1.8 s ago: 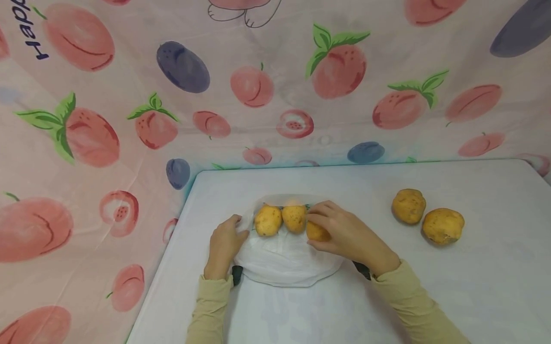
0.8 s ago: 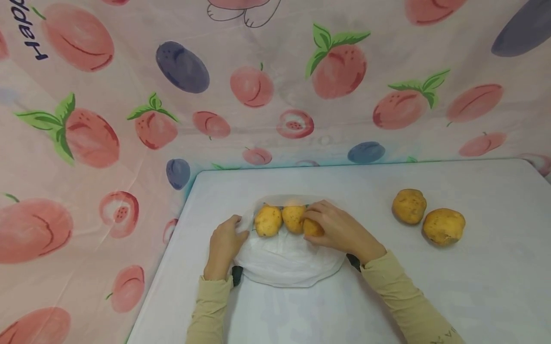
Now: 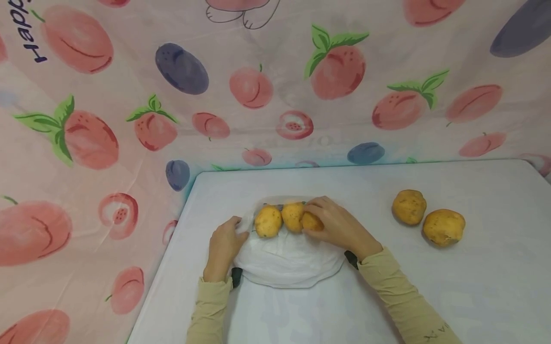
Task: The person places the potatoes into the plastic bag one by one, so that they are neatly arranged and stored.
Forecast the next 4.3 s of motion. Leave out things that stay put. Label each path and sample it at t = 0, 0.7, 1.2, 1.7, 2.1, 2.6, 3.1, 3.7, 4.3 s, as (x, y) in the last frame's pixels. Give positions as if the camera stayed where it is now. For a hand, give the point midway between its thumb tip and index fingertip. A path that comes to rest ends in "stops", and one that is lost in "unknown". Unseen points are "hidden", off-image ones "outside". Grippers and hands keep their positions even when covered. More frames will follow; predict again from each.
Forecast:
right hand: (305, 221) (308, 220) (320, 219) (342, 210) (353, 206) (367, 202) (377, 200) (386, 205) (396, 208)

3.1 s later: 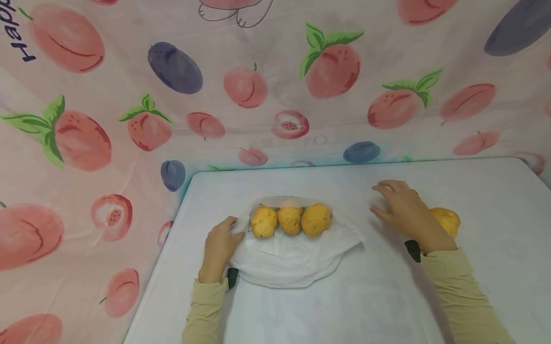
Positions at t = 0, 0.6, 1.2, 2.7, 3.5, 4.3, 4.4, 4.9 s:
yellow potato: (404, 205) (404, 205) (399, 207) (375, 203) (352, 203) (318, 215) (314, 216) (293, 227)
right hand: (373, 199) (382, 204) (392, 207) (367, 202) (347, 202) (313, 212) (308, 215) (290, 226)

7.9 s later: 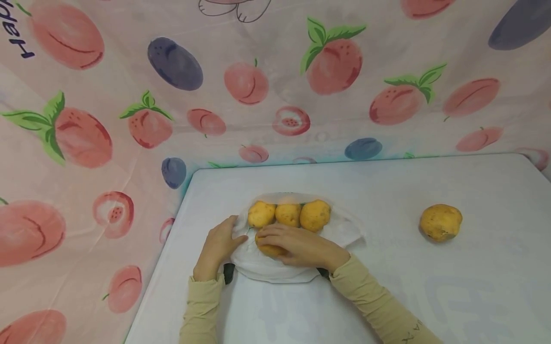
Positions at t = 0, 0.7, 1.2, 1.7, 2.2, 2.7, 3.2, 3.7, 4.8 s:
right hand: (270, 249) (278, 244) (300, 236) (317, 233) (333, 230) (348, 228) (365, 225) (386, 223) (424, 227)

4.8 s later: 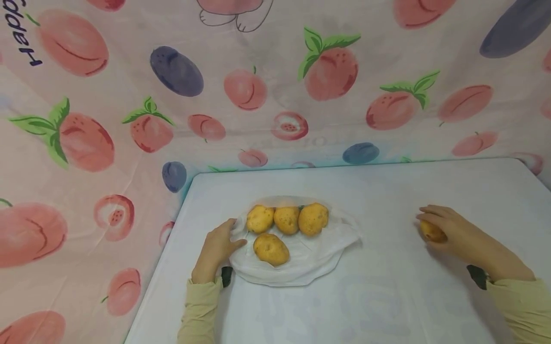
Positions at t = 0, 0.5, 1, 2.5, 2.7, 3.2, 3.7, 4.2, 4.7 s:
yellow potato: (436, 227) (438, 228) (427, 222) (366, 218) (357, 220) (339, 223) (321, 227) (304, 236) (299, 242)
right hand: (421, 230) (424, 231) (413, 223) (355, 218) (348, 219) (329, 222) (309, 228) (293, 237) (288, 242)

